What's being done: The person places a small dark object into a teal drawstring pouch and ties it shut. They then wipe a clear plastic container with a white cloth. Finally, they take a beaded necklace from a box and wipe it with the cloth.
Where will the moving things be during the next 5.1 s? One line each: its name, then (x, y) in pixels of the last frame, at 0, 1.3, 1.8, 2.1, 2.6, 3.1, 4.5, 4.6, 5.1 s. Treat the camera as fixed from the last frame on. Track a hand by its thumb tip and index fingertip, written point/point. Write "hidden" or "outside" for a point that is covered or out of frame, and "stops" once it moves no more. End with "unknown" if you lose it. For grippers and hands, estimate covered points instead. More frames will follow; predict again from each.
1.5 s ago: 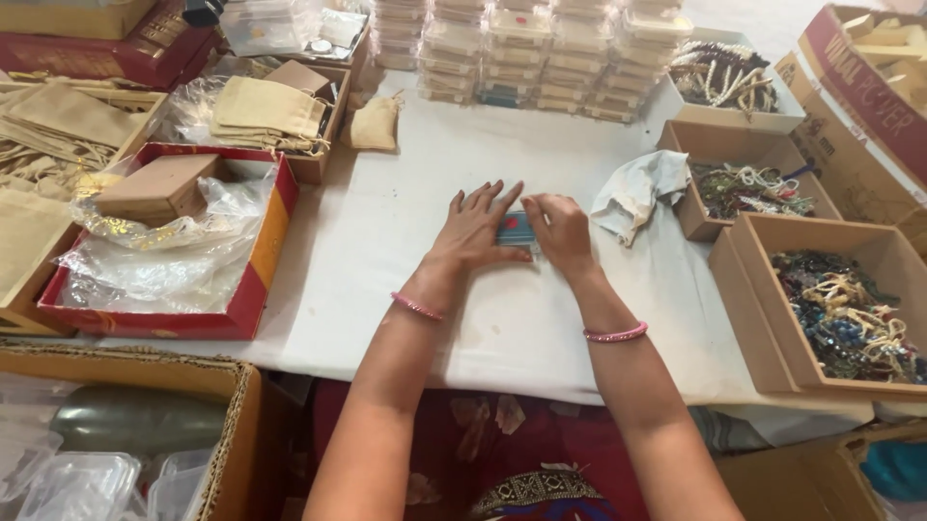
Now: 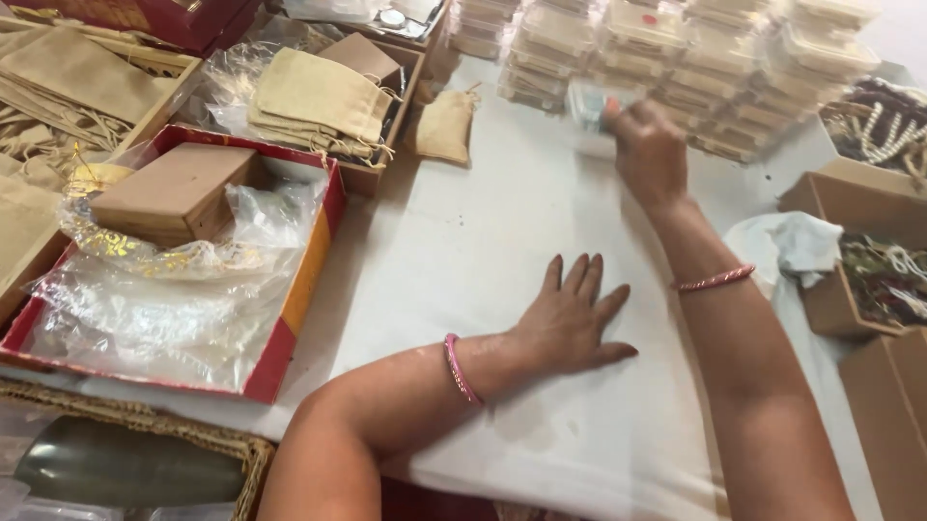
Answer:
small clear plastic container with teal pouch inside: (591, 107) hidden (583, 23) stops
white wiping cloth: (779, 258) (779, 258) (779, 258) (757, 240) (714, 229) stops
left hand: (634, 352)/(623, 282) (647, 301)/(638, 234) (634, 314)/(618, 275) (631, 309)/(622, 274) stops

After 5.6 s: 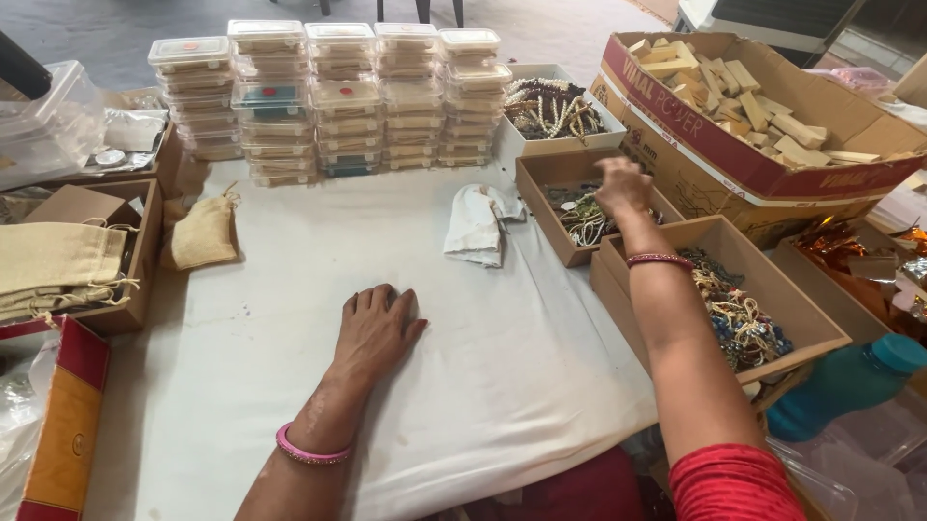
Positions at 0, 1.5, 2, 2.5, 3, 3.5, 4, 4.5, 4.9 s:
white wiping cloth: (478, 223) (478, 223) (491, 217) (467, 221) (464, 227) (435, 248) (408, 285) (474, 253) (407, 280)
cream beaded necklace: (587, 156) (429, 314) (406, 324) (399, 317) (392, 317) (411, 301) (385, 305) (377, 290) (355, 299)
left hand: (422, 323)/(409, 294) (371, 276)/(371, 270) (383, 359)/(381, 316) (382, 321)/(368, 304) (366, 324)/(370, 307) (387, 302)/(379, 301) (366, 269)/(364, 270) (307, 272)/(303, 276) (311, 295)/(299, 292)
right hand: (609, 182)/(599, 169) (424, 219)/(417, 188) (463, 258)/(479, 239) (458, 263)/(469, 232) (457, 260)/(462, 242) (428, 260)/(433, 251) (403, 300)/(401, 282) (458, 251)/(464, 233) (413, 303)/(386, 296)

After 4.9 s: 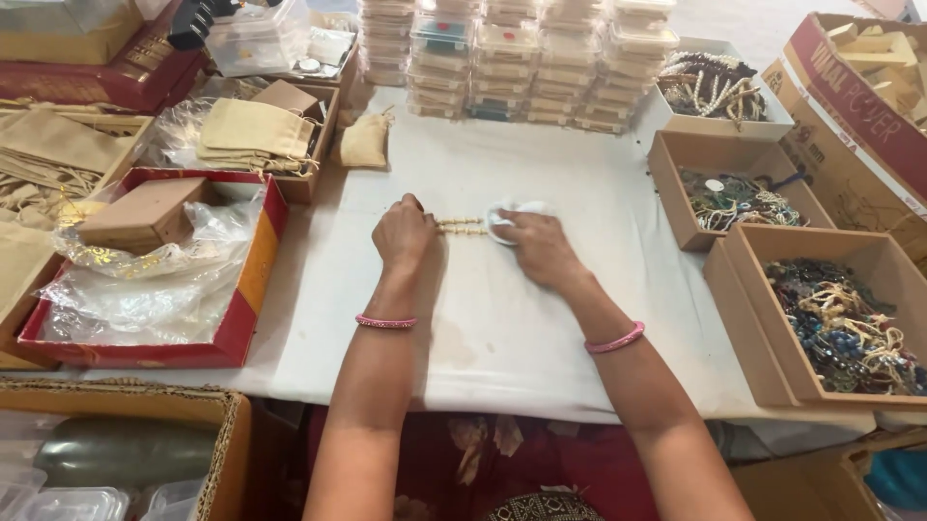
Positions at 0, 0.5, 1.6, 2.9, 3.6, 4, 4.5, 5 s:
white wiping cloth: (516, 220) (508, 185) (500, 174) (567, 196) (576, 190) (489, 210) (620, 206) (613, 217)
cream beaded necklace: (466, 227) (484, 230) (494, 232) (504, 227) (509, 222) (484, 225) (507, 221) (513, 216)
left hand: (431, 215)/(422, 211) (451, 224)/(441, 221) (462, 229)/(446, 223) (461, 227)/(447, 221) (463, 229)/(454, 222) (459, 226)/(450, 208) (461, 228)/(453, 220) (448, 221)/(452, 215)
right hand: (516, 242)/(494, 230) (506, 222)/(506, 193) (528, 206)/(512, 182) (569, 214)/(561, 205) (578, 207)/(571, 199) (507, 234)/(496, 218) (588, 213)/(576, 193) (587, 202)/(577, 202)

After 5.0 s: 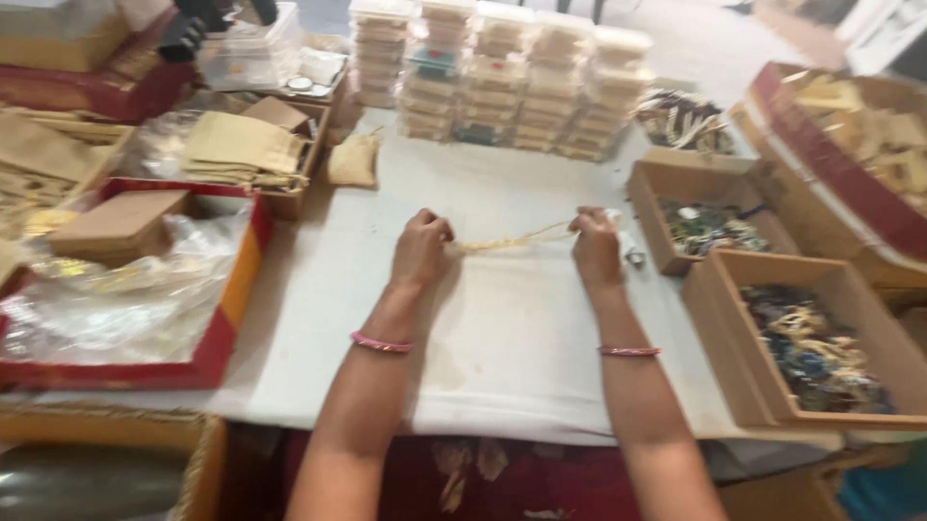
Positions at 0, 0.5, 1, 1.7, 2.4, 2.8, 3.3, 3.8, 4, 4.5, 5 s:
white wiping cloth: (620, 239) (620, 239) (484, 232) (484, 223) (565, 197) (512, 226) (518, 203) (531, 226) (568, 222) (505, 229) (574, 209)
cream beaded necklace: (510, 240) (510, 248) (542, 242) (549, 249) (508, 248) (490, 251) (499, 251) (501, 246) (509, 248) (490, 250) (514, 250)
left hand: (446, 244)/(450, 238) (455, 248)/(448, 228) (457, 246)/(455, 244) (460, 249)/(456, 245) (463, 246)/(452, 242) (462, 249)/(454, 242) (464, 248)/(453, 241) stops
right hand: (582, 229)/(572, 228) (603, 206)/(661, 187) (512, 252)/(485, 233) (489, 264)/(478, 240) (547, 226)/(554, 209) (515, 256)/(502, 239) (534, 237)/(522, 216) (552, 242)/(538, 239) (579, 237)/(569, 234) (527, 250)/(498, 241) (574, 236)/(562, 217)

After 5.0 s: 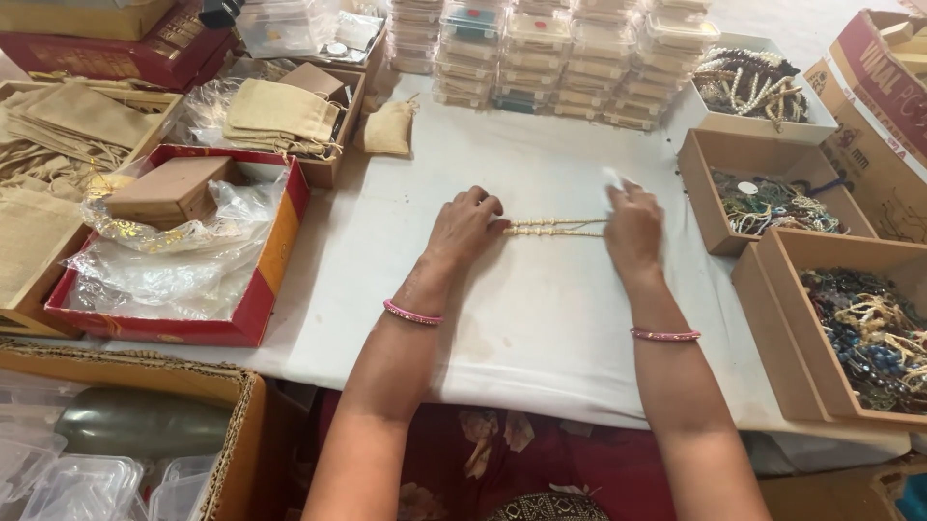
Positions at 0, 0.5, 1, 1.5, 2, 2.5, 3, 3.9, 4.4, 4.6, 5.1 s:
white wiping cloth: (616, 185) (554, 207) (612, 189) (559, 206) (539, 181) (624, 186) (542, 208) (560, 198) (517, 214) (529, 210) (626, 200)
cream beaded necklace: (549, 227) (532, 227) (547, 224) (535, 230) (521, 228) (543, 223) (517, 226) (531, 225) (597, 215) (516, 229) (550, 226)
left hand: (504, 224)/(495, 216) (497, 226)/(498, 222) (499, 228)/(501, 227) (502, 232)/(495, 227) (498, 243)/(498, 213) (488, 232)/(489, 222) (495, 231)/(489, 216) stops
right hand: (614, 214)/(602, 194) (581, 230)/(556, 226) (617, 208)/(615, 197) (573, 224)/(562, 226) (556, 217)/(535, 197) (618, 210)/(602, 197) (566, 232)/(535, 219) (585, 224)/(561, 208) (548, 227)/(521, 213) (547, 231)/(527, 218) (621, 219)/(607, 202)

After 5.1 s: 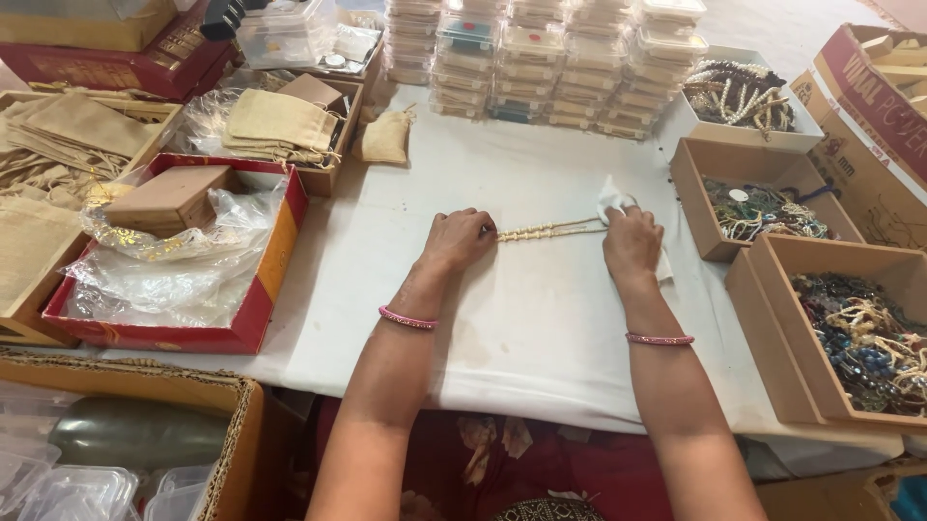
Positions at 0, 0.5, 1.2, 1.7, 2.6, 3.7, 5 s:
white wiping cloth: (617, 205) (543, 214) (524, 216) (619, 179) (529, 201) (532, 204) (608, 190)
cream beaded necklace: (543, 232) (520, 236) (511, 236) (543, 232) (523, 237) (526, 234) (544, 229)
right hand: (613, 224)/(599, 208) (571, 229)/(550, 226) (550, 236)/(524, 226) (615, 212)/(606, 197) (557, 226)/(534, 210) (559, 231)/(536, 210) (611, 216)/(603, 207)

